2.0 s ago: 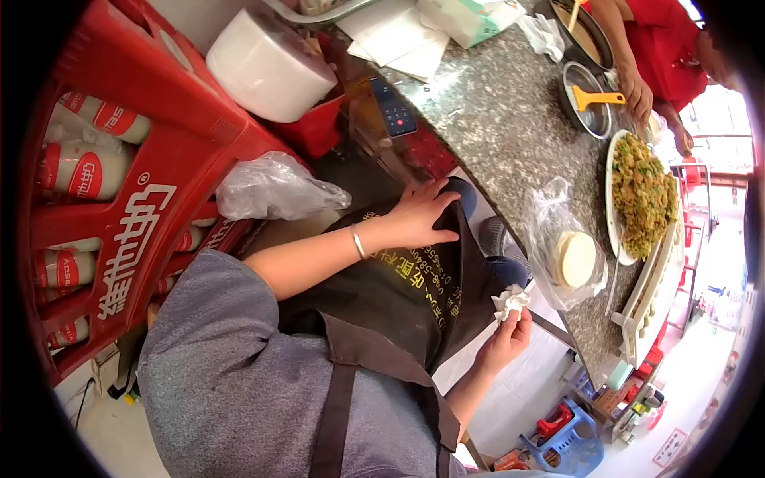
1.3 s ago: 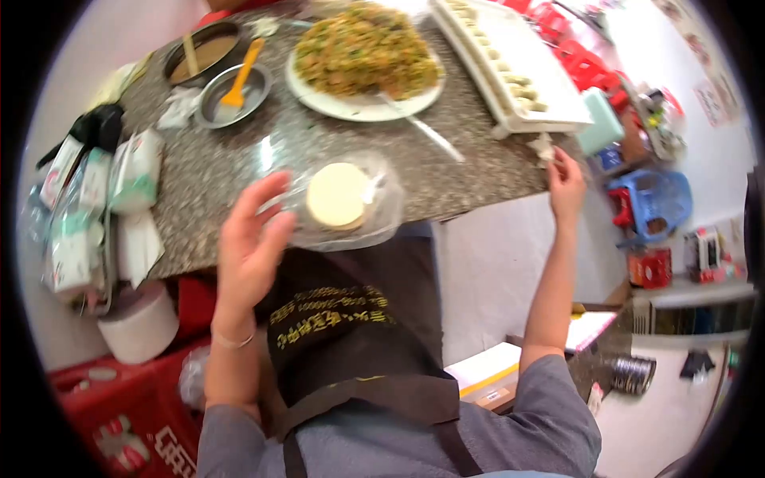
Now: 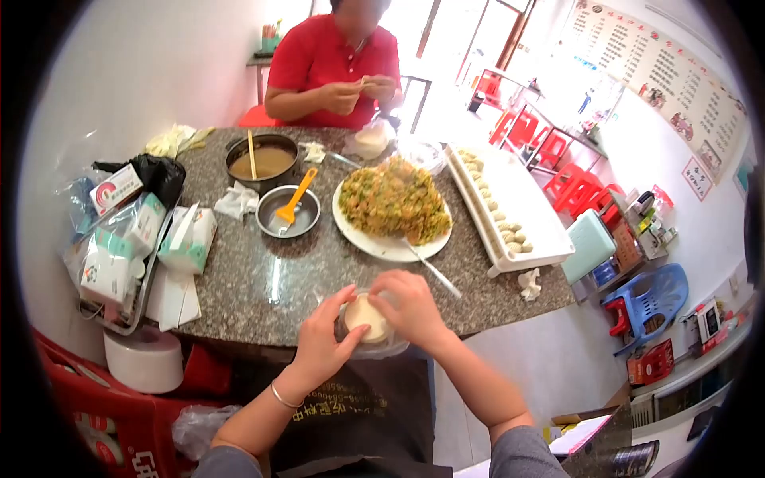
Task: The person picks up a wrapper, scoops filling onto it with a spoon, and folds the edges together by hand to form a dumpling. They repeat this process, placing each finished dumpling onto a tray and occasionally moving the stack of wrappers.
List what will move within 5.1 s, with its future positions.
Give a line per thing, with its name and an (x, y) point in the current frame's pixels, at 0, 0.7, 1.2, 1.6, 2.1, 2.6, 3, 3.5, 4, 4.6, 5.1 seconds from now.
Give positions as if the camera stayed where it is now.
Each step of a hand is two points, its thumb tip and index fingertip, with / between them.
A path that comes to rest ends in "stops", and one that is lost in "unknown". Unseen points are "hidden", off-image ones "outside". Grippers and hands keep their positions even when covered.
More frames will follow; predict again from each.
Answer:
metal spoon: (430, 266) (423, 261) (414, 210) (400, 242) (375, 205) (382, 211) (375, 228) (394, 246) (372, 256) (380, 265) (385, 259)
round dumpling wrapper: (365, 317) (361, 256) (365, 270) (366, 274) (357, 265) (357, 264) (351, 257) (352, 252) (350, 248) (356, 256) (355, 255)
left hand: (366, 328)/(353, 288) (352, 243)/(364, 245) (351, 257)/(365, 259) (352, 261)/(365, 261) (342, 255)/(357, 255) (342, 251)/(356, 253) (335, 239)/(354, 241) (331, 234)/(353, 236) (329, 229)/(353, 232) (339, 236)/(359, 238) (336, 234)/(358, 238)
right hand: (373, 299)/(376, 292) (426, 275)/(431, 255) (436, 242)/(432, 230) (418, 261)/(413, 250) (400, 223)/(392, 214) (405, 231)/(398, 221) (401, 251)/(392, 239) (416, 275)/(410, 262) (397, 278)/(386, 263) (403, 292)/(396, 279) (405, 285)/(399, 273)

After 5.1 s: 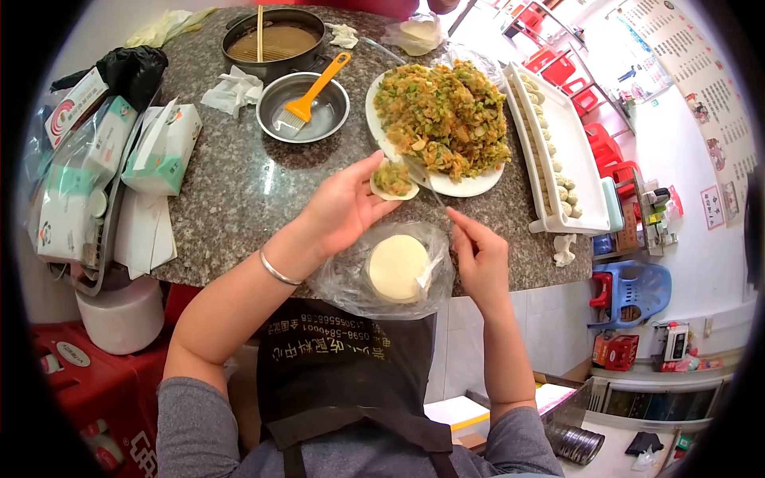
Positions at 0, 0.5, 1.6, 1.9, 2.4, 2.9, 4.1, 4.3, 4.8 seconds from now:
metal spoon: (432, 191) (426, 200) (456, 186) hidden hidden hidden (480, 186) hidden hidden
round dumpling wrapper: (393, 180) (391, 185) (406, 162) (439, 159) (443, 155) (437, 151) (441, 171) stops
left hand: (375, 150)/(402, 157) (373, 149)/(396, 164) (403, 172)/(405, 148) (431, 165)/(434, 142) (431, 163)/(436, 147) (421, 152)/(424, 140) (430, 173)/(432, 160) (429, 164)/(432, 154) (423, 168)/(425, 158)
right hand: (454, 233)/(448, 215) (458, 242)/(451, 223) (472, 219)/(469, 203) (455, 181)/(451, 170) (458, 162)/(451, 156) (449, 156)/(450, 154) (456, 169)/(455, 167) stops

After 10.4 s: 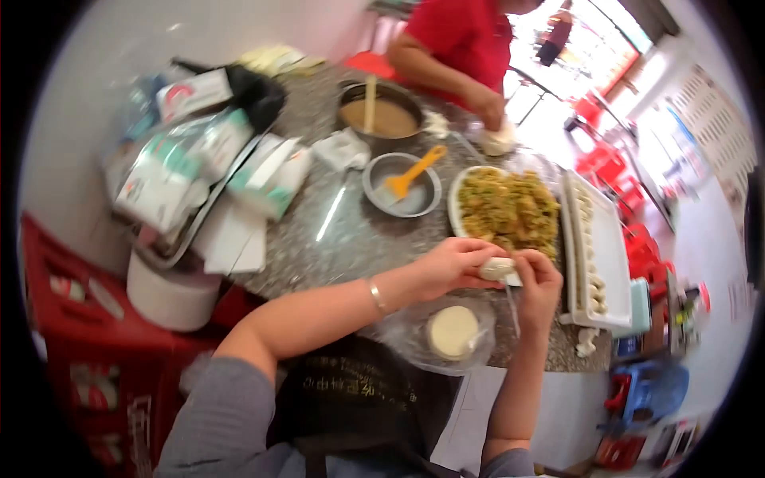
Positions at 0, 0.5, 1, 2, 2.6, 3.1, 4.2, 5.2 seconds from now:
metal spoon: (512, 304) (512, 304) (512, 304) (512, 304) (512, 304) (512, 304) (511, 287) (507, 270)
round dumpling wrapper: (497, 268) (490, 261) (539, 276) (602, 271) stops
round dumpling wrapper: (454, 331) (454, 331) (454, 331) (454, 331) (456, 331) (454, 329) (464, 266) (459, 272)
left hand: (493, 246)/(504, 257) (489, 238)/(490, 235) (389, 130)/(366, 122) (477, 329)/(485, 314) (474, 332)/(484, 317) (458, 335)/(466, 309) (469, 256)/(477, 259) (458, 264)/(468, 264)
right hand: (516, 257)/(513, 255) (485, 277)/(496, 248) (526, 289)/(541, 262) (608, 263)/(606, 275) (526, 261)/(532, 235) (476, 327)/(480, 317) (508, 313)/(528, 290) (518, 297)/(517, 281)

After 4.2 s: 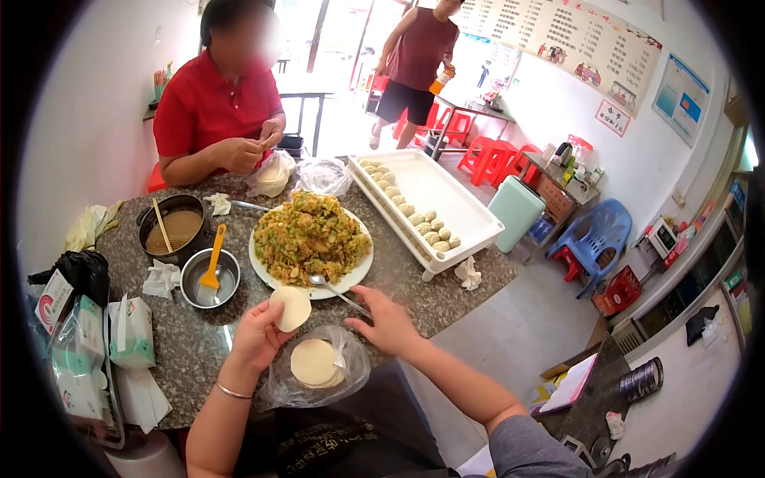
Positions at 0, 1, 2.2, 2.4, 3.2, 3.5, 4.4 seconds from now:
metal spoon: (341, 295) (326, 286) (303, 302) (315, 294) (311, 304) (297, 306) (293, 283)
left hand: (278, 302)/(290, 298) (282, 311)/(295, 304) (255, 290)/(277, 283) unknown
right hand: (351, 318)/(355, 289) (349, 300)/(340, 289) (332, 318)/(321, 307) (341, 312)/(331, 299) (340, 321)/(328, 310) (336, 323)/(321, 310) (302, 298)/(299, 291)

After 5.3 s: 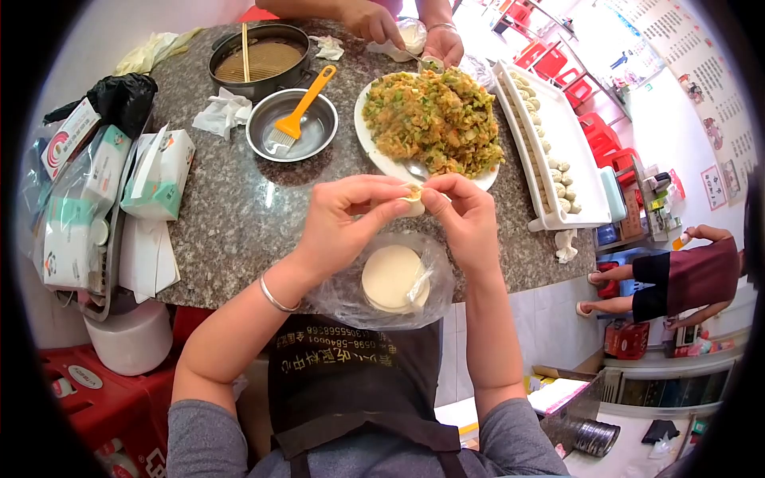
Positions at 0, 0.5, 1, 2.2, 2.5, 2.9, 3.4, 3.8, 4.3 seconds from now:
left hand: (400, 207)/(406, 192) (399, 200)/(402, 190) (398, 196)/(402, 185) (391, 190)/(388, 175) (397, 200)/(400, 189) (398, 200)/(405, 187) (397, 195)/(382, 175) (397, 202)/(398, 192) (398, 199)/(403, 191)

